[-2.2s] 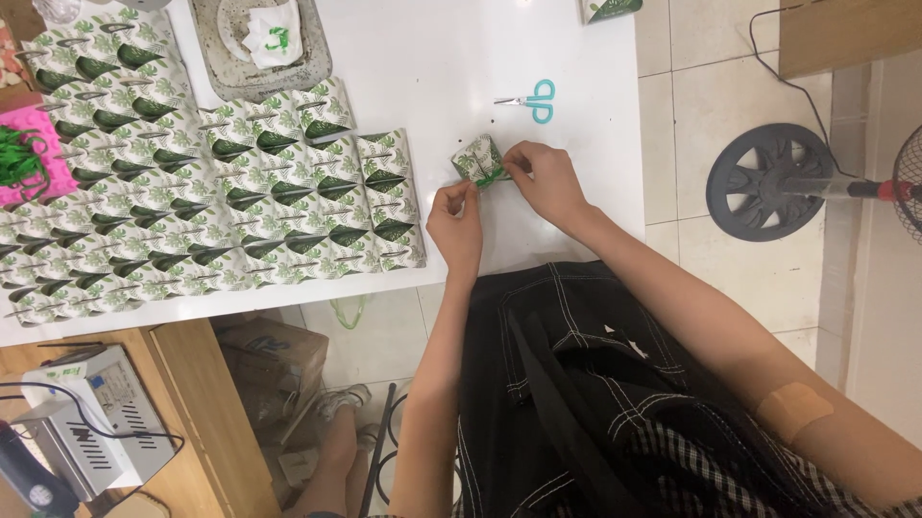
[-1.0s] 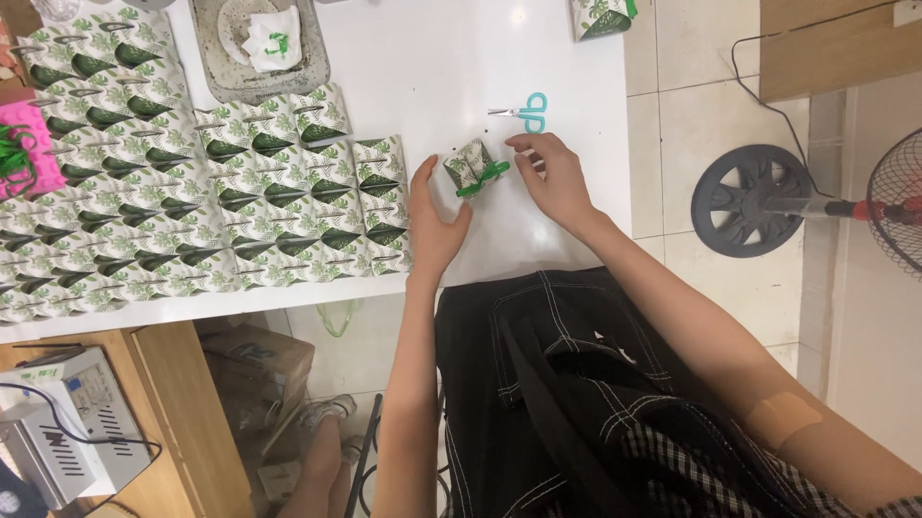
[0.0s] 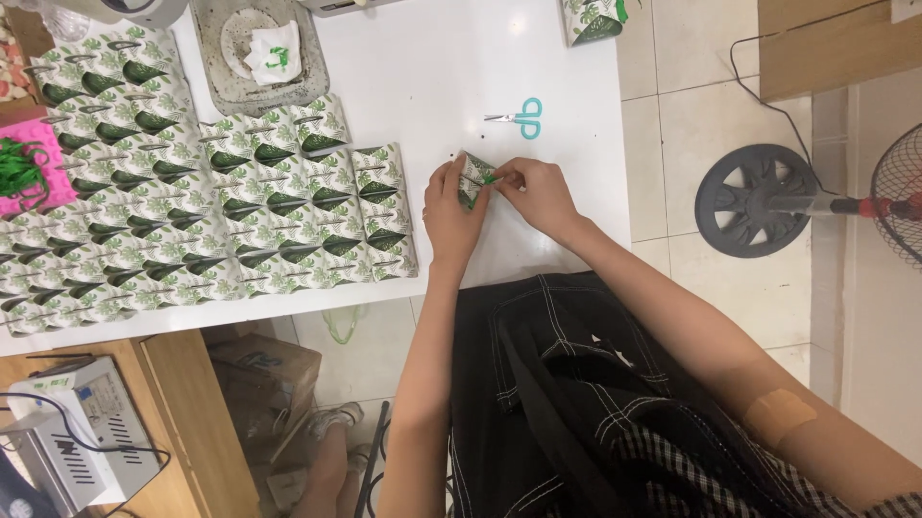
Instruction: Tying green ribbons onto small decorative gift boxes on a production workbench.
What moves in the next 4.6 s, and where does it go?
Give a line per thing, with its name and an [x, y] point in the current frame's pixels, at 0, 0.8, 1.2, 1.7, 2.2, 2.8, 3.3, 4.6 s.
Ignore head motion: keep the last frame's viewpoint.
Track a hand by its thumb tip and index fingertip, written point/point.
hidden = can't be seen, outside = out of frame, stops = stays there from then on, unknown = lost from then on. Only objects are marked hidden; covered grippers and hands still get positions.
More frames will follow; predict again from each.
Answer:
left hand: [486, 190]/[461, 156] [494, 194]/[464, 159] [496, 196]/[468, 149] [494, 182]/[475, 157] [494, 194]/[483, 170] [493, 194]/[485, 171] [483, 192]/[449, 164] [485, 194]/[458, 170]
right hand: [499, 184]/[498, 174] [504, 194]/[503, 196] [506, 190]/[503, 189] [505, 181]/[507, 178] [503, 185]/[503, 185] [506, 179]/[505, 181] [497, 195]/[491, 194] [503, 205]/[498, 212]

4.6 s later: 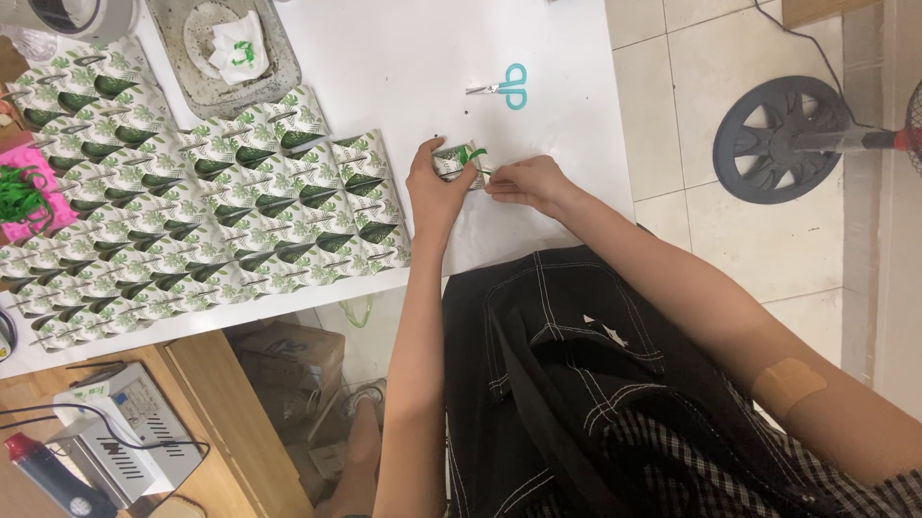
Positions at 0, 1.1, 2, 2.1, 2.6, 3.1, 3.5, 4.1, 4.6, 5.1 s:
leaf-patterned gift box with green ribbon: [458, 164] [445, 158] [451, 145] [450, 145] [452, 142] [462, 129] stops
left hand: [472, 164]/[442, 140] [474, 196]/[432, 193] [454, 159]/[448, 179] [454, 160]/[449, 178] [463, 157]/[465, 190] [453, 145]/[450, 162] [446, 139]/[444, 149] [482, 154]/[441, 133] [476, 149]/[441, 106] [474, 148]/[454, 117]
right hand: [496, 173]/[493, 181] [457, 138]/[479, 133] [473, 152]/[490, 151] [475, 151]/[489, 150] [479, 143]/[489, 142] [481, 145]/[490, 141] [484, 140]/[493, 140] [490, 137]/[498, 138] [490, 126]/[494, 145] [495, 145]/[493, 149]

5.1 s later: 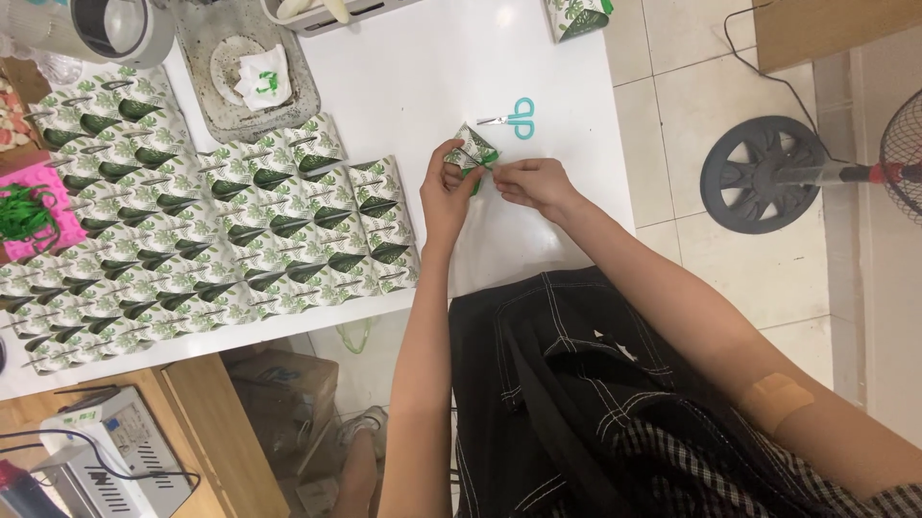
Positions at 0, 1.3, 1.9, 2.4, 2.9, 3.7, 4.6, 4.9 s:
left hand: [482, 171]/[463, 142] [475, 172]/[462, 177] [474, 173]/[457, 175] [473, 172]/[438, 150] [471, 174]/[457, 173] [460, 168]/[456, 168] [477, 171]/[458, 125] [473, 182]/[448, 117]
right hand: [499, 170]/[497, 174] [485, 167]/[492, 149] [488, 158]/[490, 154] [485, 156]/[485, 145] [485, 156]/[484, 157] [484, 157]/[486, 157] [482, 183]/[484, 167] [487, 180]/[491, 160]

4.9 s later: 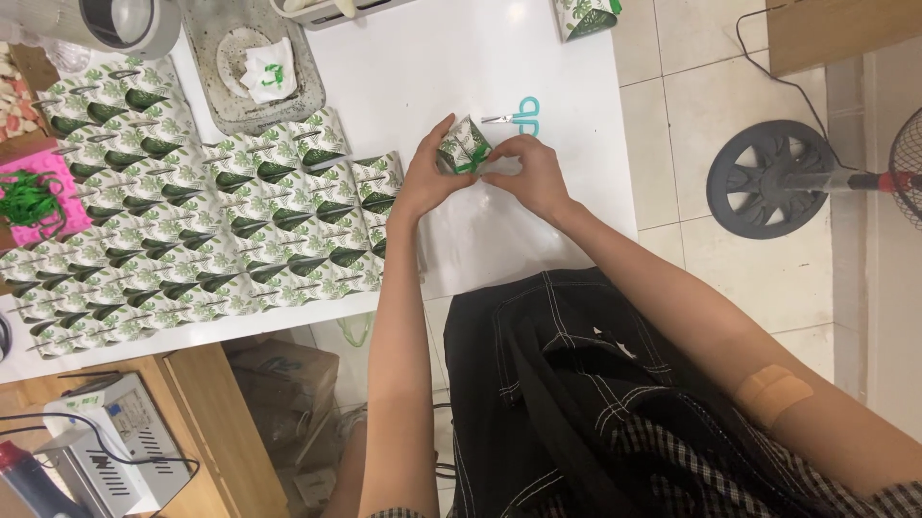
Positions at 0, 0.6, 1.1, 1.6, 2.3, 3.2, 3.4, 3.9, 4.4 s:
left hand: [475, 181]/[451, 115] [479, 180]/[466, 117] [483, 174]/[468, 123] [487, 168]/[468, 121] [488, 166]/[463, 118] [487, 167]/[461, 122] [486, 168]/[462, 123] [484, 169]/[462, 123] [472, 183]/[444, 167]
right hand: [488, 179]/[493, 159] [490, 170]/[493, 148] [492, 165]/[496, 163] [492, 166]/[492, 165] [491, 188]/[491, 182] [480, 191]/[481, 196] [479, 192]/[481, 196] [494, 197]/[495, 190] [500, 144]/[508, 142]

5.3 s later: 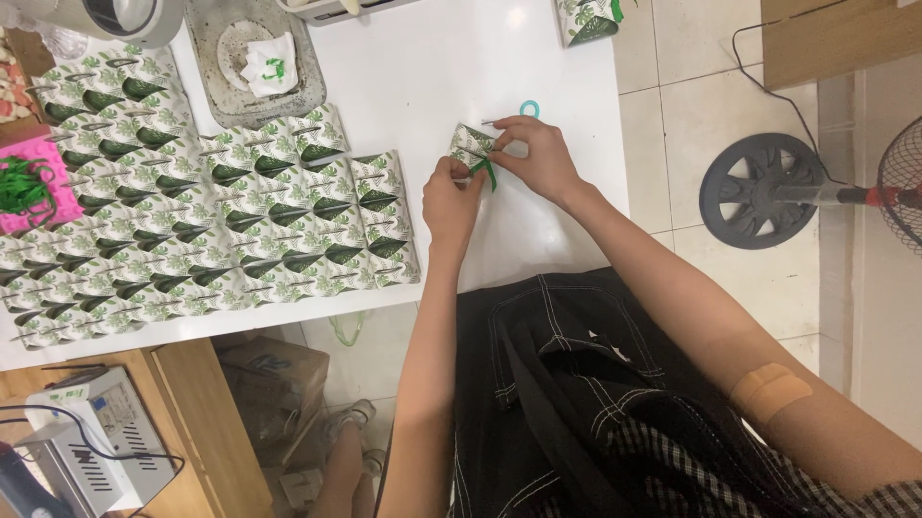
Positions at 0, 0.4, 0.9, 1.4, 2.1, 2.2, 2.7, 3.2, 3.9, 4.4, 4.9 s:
left hand: [485, 171]/[466, 175] [482, 166]/[465, 169] [465, 159]/[463, 180] [471, 164]/[461, 167] [465, 158]/[464, 164] [465, 158]/[464, 163] [461, 158]/[459, 164] [444, 162]/[427, 127] [494, 183]/[476, 124] [490, 171]/[475, 123] [489, 168]/[463, 115]
right hand: [493, 157]/[499, 151] [493, 159]/[497, 153] [492, 160]/[497, 153] [490, 159]/[494, 153] [492, 155]/[497, 152] [492, 156]/[497, 151] [492, 154]/[495, 149] [497, 141]/[507, 157] [496, 171]/[498, 166] stops

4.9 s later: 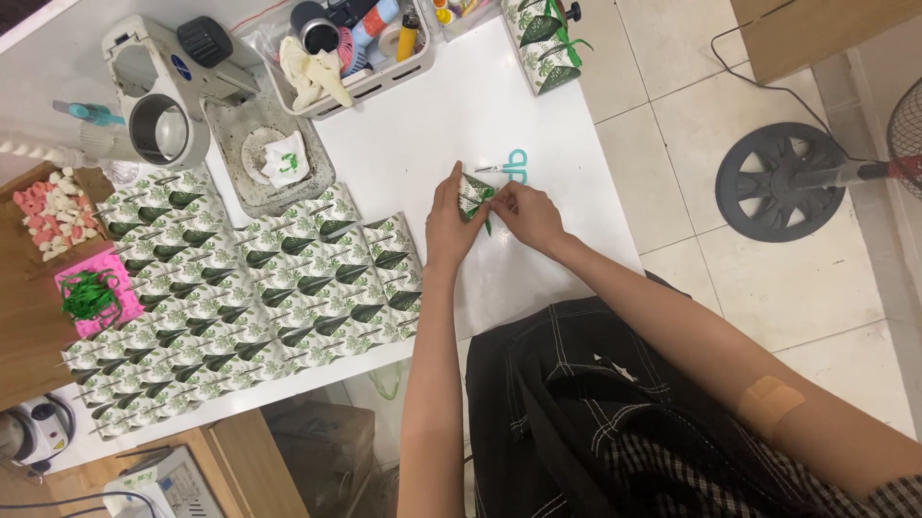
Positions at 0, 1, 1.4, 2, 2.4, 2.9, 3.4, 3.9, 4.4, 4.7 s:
leaf-patterned gift box with green ribbon: [475, 197] [484, 190] [532, 158] [572, 125] [569, 121] [569, 123] [570, 123] [569, 78] stops
left hand: [487, 206]/[456, 163] [486, 221]/[456, 173] [533, 188]/[494, 143] [576, 157]/[533, 114] [577, 150]/[534, 108] [577, 150]/[533, 109] [576, 149]/[532, 108] [612, 252]/[594, 255] [603, 408]/[568, 421] [514, 507]/[503, 494]
right hand: [494, 205]/[502, 204] [543, 182]/[545, 162] [601, 178]/[599, 164] [640, 97]/[610, 99] [634, 88]/[600, 94] [626, 79]/[591, 88] [625, 80]/[592, 89] [678, 106]/[654, 111] [513, 156]/[506, 164] [476, 207]/[472, 209]

